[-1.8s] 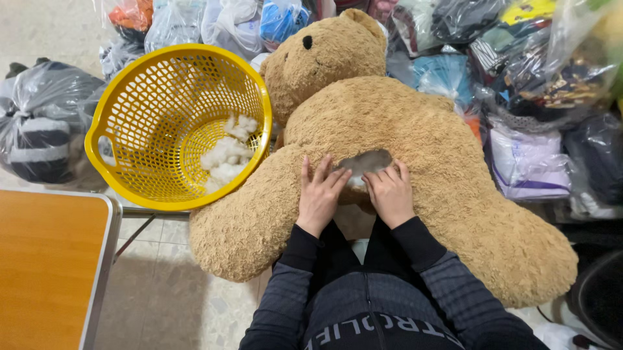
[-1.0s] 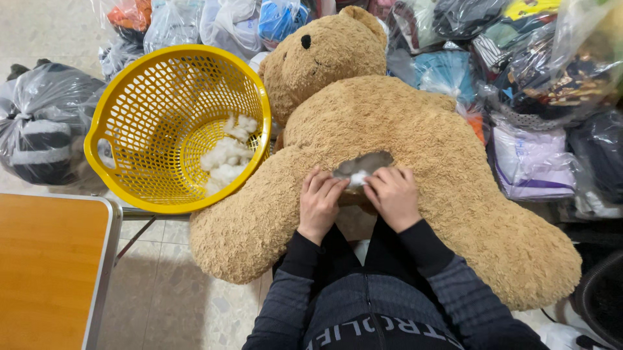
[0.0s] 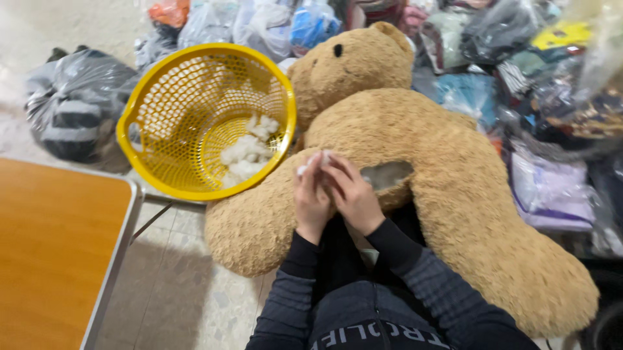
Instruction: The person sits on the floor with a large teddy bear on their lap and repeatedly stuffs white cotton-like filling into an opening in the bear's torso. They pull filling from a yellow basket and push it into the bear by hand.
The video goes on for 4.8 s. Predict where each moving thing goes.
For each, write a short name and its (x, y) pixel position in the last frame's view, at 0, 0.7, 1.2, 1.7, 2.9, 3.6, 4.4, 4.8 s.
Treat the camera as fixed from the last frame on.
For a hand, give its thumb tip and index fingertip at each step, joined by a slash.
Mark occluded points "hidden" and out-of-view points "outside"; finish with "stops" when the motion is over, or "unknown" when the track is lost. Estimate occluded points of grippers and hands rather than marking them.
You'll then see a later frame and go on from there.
white stuffing clump: hidden hidden hidden hidden (377, 190) (371, 187) (361, 155) (354, 163)
left hand: (320, 174)/(318, 155) (238, 158)/(232, 145) (354, 192)/(367, 179) (361, 193)/(366, 183) (365, 200)/(372, 182) (356, 196)/(361, 179) (361, 184)/(366, 137) (343, 173)/(348, 151)
right hand: (330, 184)/(325, 165) (283, 177)/(277, 161) (391, 182)/(387, 170) (392, 184)/(391, 181) (394, 182)/(396, 175) (397, 196)/(389, 186) (366, 183)/(372, 139) (371, 165)/(354, 146)

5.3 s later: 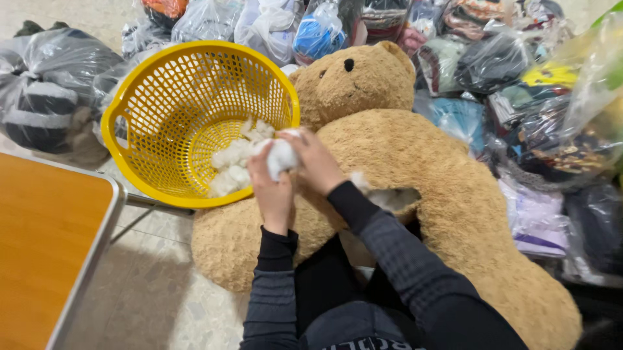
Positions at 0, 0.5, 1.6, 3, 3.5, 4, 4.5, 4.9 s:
white stuffing clump: (280, 157) (240, 154) hidden hidden hidden hidden hidden hidden
white stuffing clump: hidden hidden (402, 202) (420, 200) (363, 174) (270, 160) (259, 153) hidden
left hand: (281, 175)/(269, 145) (246, 168)/(209, 157) (371, 201)/(366, 201) (389, 201)/(403, 186) (362, 179)/(359, 156) (256, 162)/(248, 149) (242, 163)/(228, 152) (327, 187)/(325, 177)
right hand: (295, 166)/(281, 136) (273, 178)/(265, 149) (421, 211)/(414, 199) (436, 211)/(430, 191) (366, 186)/(372, 155) (291, 169)/(287, 142) (278, 170)/(274, 150) (383, 191)/(382, 184)

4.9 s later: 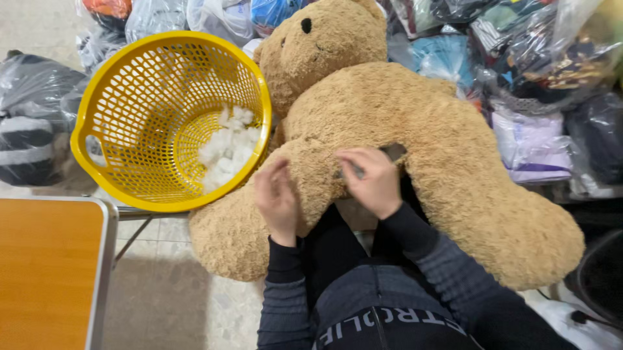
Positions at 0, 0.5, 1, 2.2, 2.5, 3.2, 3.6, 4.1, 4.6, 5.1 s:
white stuffing clump: hidden (346, 172) (351, 172) (336, 161) (268, 166) (203, 154) hidden hidden hidden hidden
left hand: (285, 170)/(281, 160) (334, 182)/(337, 170) (337, 181)/(339, 170) (331, 169)/(330, 148) (262, 163)/(256, 150) (194, 170)/(172, 157) (213, 178)/(199, 165) (306, 171)/(304, 157) (356, 182)/(361, 165) (353, 179)/(357, 173)
right hand: (342, 162)/(340, 156) (340, 178)/(349, 166) (359, 175)/(354, 167) (355, 182)/(340, 158) (286, 167)/(260, 145) (245, 168)/(231, 144) (279, 176)/(271, 154) (362, 180)/(365, 172) (363, 175)/(366, 169) (368, 181)/(370, 181)

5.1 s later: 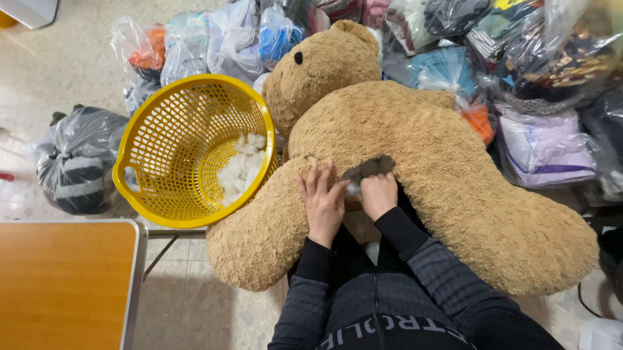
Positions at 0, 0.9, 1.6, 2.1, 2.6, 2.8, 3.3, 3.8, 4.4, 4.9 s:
white stuffing clump: (352, 188) (344, 187) (357, 187) (357, 189) (334, 186) (320, 185) (310, 184) (328, 184) (256, 174) (210, 178)
left hand: (344, 190)/(347, 184) (330, 189)/(332, 180) (343, 193)/(340, 177) (341, 197)/(352, 175) (319, 191)/(326, 169) (308, 191)/(312, 169) (301, 196)/(300, 169) (320, 192)/(311, 169) (256, 178)/(246, 166) (208, 182)/(180, 176)
right hand: (366, 191)/(367, 191) (360, 187)/(362, 187) (373, 191)/(363, 187) (369, 188)/(367, 182) (366, 185)/(367, 180) (369, 184)/(371, 189) (366, 182)/(361, 182) (363, 170)/(348, 165) (277, 164)/(265, 158) (239, 174)/(227, 165)

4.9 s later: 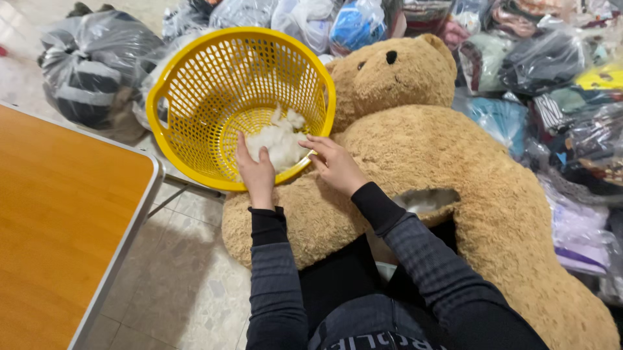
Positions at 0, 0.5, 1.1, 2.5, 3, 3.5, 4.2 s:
white stuffing clump: hidden hidden (424, 208) (449, 212) (425, 201) (398, 199) (229, 148)
left hand: (264, 148)/(239, 132) (337, 165)/(338, 150) (415, 213)/(430, 202) (429, 224)/(450, 201) (399, 211)/(422, 196) (389, 210)/(398, 192) (250, 159)/(216, 141)
right hand: (310, 156)/(302, 142) (415, 168)/(412, 162) (435, 209)/(428, 198) (453, 227)/(444, 219) (417, 218)/(436, 195) (400, 209)/(409, 180) (299, 168)/(292, 141)

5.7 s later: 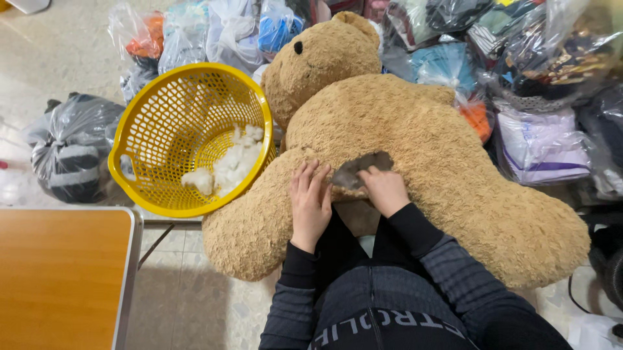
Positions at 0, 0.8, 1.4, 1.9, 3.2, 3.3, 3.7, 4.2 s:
white stuffing clump: hidden (351, 177) (364, 171) (324, 170) hidden hidden hidden hidden
left hand: (330, 186)/(327, 166) (336, 190)/(339, 170) (366, 187)/(356, 155) (318, 189)/(320, 168) (290, 182)/(277, 163) (302, 181)/(290, 161) (331, 181)/(330, 161) (334, 184)/(334, 163)
right hand: (361, 191)/(361, 176) (364, 175)/(359, 171) (376, 177)/(371, 168) (336, 183)/(327, 169) (349, 181)/(346, 176) (358, 179)/(354, 172) (361, 185)/(358, 170) (346, 182)/(348, 181)

